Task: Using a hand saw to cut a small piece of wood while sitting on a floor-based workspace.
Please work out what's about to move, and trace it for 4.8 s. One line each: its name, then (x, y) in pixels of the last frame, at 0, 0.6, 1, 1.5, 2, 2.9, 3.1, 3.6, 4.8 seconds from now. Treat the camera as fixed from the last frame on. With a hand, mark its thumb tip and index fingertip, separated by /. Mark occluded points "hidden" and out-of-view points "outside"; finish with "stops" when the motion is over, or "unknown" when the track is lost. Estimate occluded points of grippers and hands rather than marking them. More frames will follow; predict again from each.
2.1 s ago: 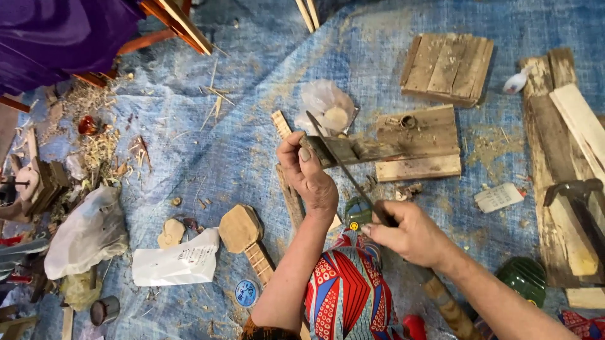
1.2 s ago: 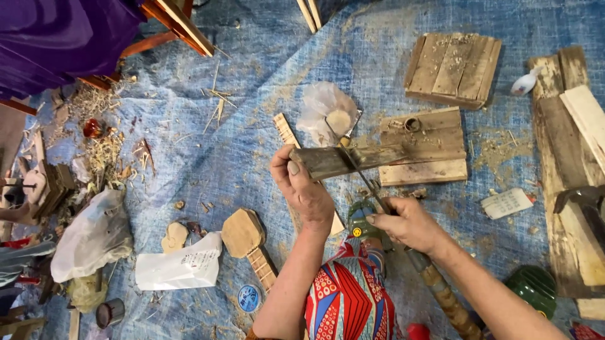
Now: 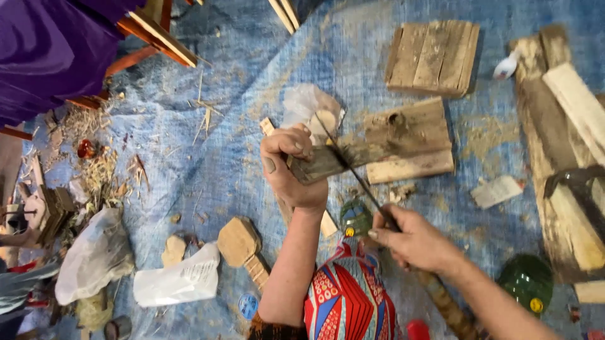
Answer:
long knife with wooden handle: (383, 213) (386, 228) (388, 211) (387, 210) (386, 209) (389, 226) (389, 215) (388, 212) (389, 226)
left hand: (273, 148)/(293, 155) (278, 152)/(304, 153) (277, 153)/(301, 151) (263, 157)/(297, 150) (267, 156)/(302, 152) (283, 159)/(305, 153) (277, 154)/(302, 149) (277, 154)/(301, 148) (284, 160)/(305, 151)
right hand: (374, 234)/(377, 233) (378, 245)/(381, 244) (377, 232)/(381, 234) (377, 229)/(380, 228) (377, 229)/(379, 229) (379, 247)/(384, 248) (381, 236)/(384, 233) (380, 235)/(383, 232) (378, 248)/(383, 248)

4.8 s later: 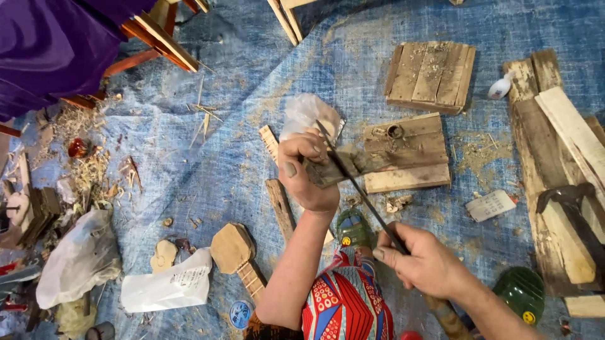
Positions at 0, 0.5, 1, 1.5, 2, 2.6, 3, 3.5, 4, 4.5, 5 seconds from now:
long knife with wooden handle: (389, 233) (389, 223) (395, 223) (392, 237) (394, 226) (391, 222) (391, 221) (391, 219) (393, 226) (391, 226) (392, 221)
left hand: (292, 162)/(313, 155) (289, 160)/(310, 156) (289, 161)/(309, 157) (290, 162)/(313, 157) (292, 167)/(315, 160) (289, 162)/(310, 156) (286, 163)/(309, 156) (285, 164)/(310, 154) (291, 170)/(314, 162) (287, 166)/(306, 159) (269, 166)/(307, 157)
right hand: (378, 255)/(382, 255) (381, 245)/(385, 244) (383, 244)/(386, 244) (382, 259)/(385, 257) (386, 246)/(387, 245) (380, 242)/(386, 244) (382, 242)/(385, 241) (382, 242)/(385, 239) (386, 248)/(388, 246) (381, 247)/(385, 247) (383, 238)/(387, 238)

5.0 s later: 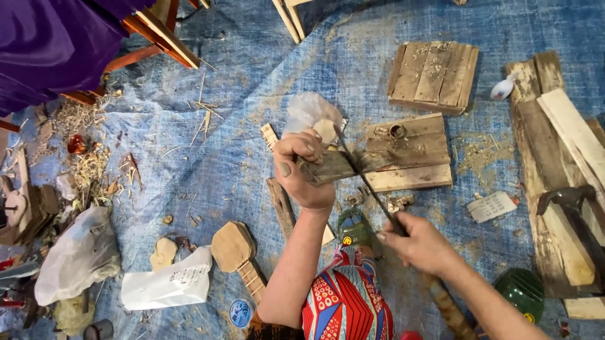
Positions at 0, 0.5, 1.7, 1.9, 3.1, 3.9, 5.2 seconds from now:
dark weathered wood strip: (346, 163) (345, 163) (335, 168) (351, 169) (354, 162) (366, 159) (359, 157)
long knife with wooden handle: (391, 219) (392, 232) (387, 237) (398, 221) (399, 227) (400, 225) (395, 221)
left hand: (270, 162)/(308, 154) (271, 165)/(308, 155) (268, 170)/(299, 158) (273, 168)/(307, 161) (269, 146)/(288, 140) (277, 132)/(296, 140) (274, 132)/(293, 141)
right hand: (382, 236)/(386, 236) (381, 251)/(385, 253) (377, 260)/(382, 259) (389, 239)/(394, 239) (389, 252)/(395, 244) (387, 247)/(396, 242) (383, 245)/(390, 238)

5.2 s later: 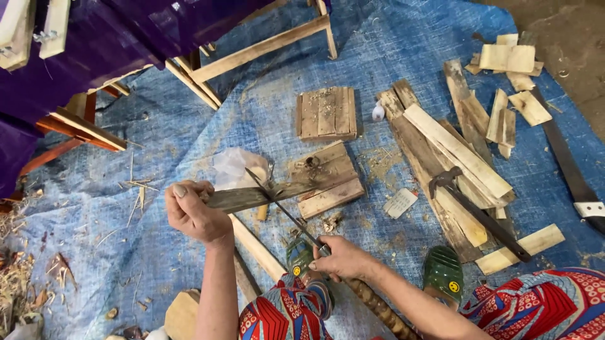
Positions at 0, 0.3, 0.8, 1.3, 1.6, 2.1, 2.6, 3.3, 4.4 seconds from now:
dark weathered wood strip: (259, 195) (256, 195) (257, 192) (259, 194) (258, 197) (256, 196) (249, 195) (240, 199) (259, 191)
long knife with wooden handle: (318, 244) (319, 246) (318, 245) (313, 253) (318, 245) (321, 254) (323, 245) (335, 248) (330, 245)
left hand: (177, 190)/(198, 194) (178, 190)/(199, 195) (176, 191)/(195, 194) (176, 195)/(196, 197) (172, 200)/(192, 201) (185, 188)/(210, 197) (184, 189)/(202, 187) (215, 180)/(228, 183) (203, 183)/(224, 189)
right hand: (312, 268)/(318, 260) (313, 267)/(317, 260) (313, 266)/(319, 260) (306, 277)/(313, 272) (314, 269)/(317, 263) (316, 277)/(320, 272) (315, 266)/(321, 262) (330, 271)/(334, 269) (325, 265)/(327, 261)

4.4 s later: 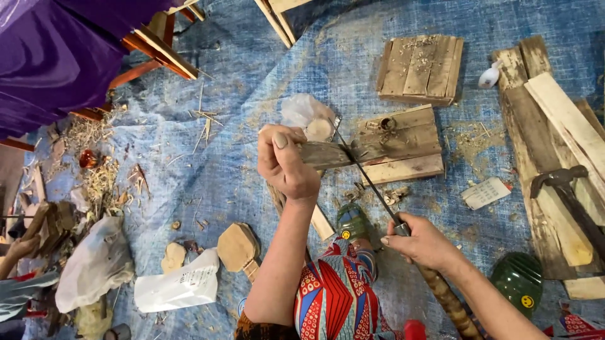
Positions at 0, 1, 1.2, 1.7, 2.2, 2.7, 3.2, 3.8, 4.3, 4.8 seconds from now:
long knife with wooden handle: (396, 221) (394, 214) (393, 212) (390, 212) (392, 213) (383, 214) (381, 217) (382, 219) (385, 210) (387, 209)
left hand: (277, 135)/(299, 145) (270, 131)/(286, 144) (268, 131)/(285, 144) (255, 131)/(278, 140) (261, 132)/(283, 143) (253, 130)/(278, 139) (254, 133)/(277, 145) (255, 134)/(278, 147) (251, 135)/(274, 146) (252, 135)/(272, 145)
right hand: (387, 241)/(389, 236) (384, 232)/(388, 229) (383, 234)/(386, 231) (380, 231)/(383, 226) (382, 233)/(386, 229) (376, 239)/(382, 233) (375, 238)/(376, 233) (377, 236)/(377, 236) (377, 229)/(380, 226) (381, 228)/(381, 225)

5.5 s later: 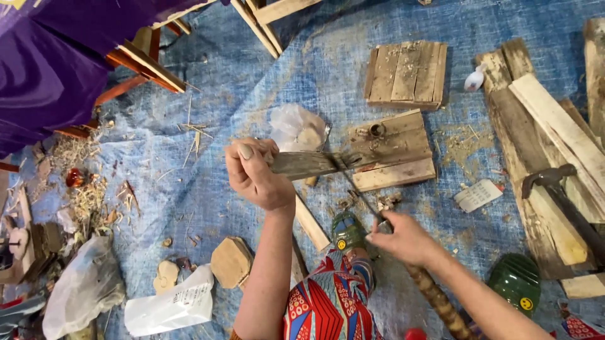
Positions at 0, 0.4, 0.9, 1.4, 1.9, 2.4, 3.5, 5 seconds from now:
long knife with wooden handle: (380, 218) (384, 213) (382, 214) (385, 212) (374, 221) (376, 215) (381, 209) (387, 206)
left hand: (243, 149)/(260, 159) (235, 151)/(255, 159) (229, 149)/(252, 157) (240, 147)/(258, 156) (241, 146)/(256, 156) (238, 144)/(257, 154) (241, 139)/(259, 152) (230, 140)/(249, 151)
right hand: (373, 244)/(376, 238) (374, 231)/(378, 230) (372, 232)/(377, 228) (377, 230)/(380, 227) (370, 245)/(371, 239) (369, 239)/(372, 233) (375, 225)/(378, 227) (378, 223)/(382, 222)

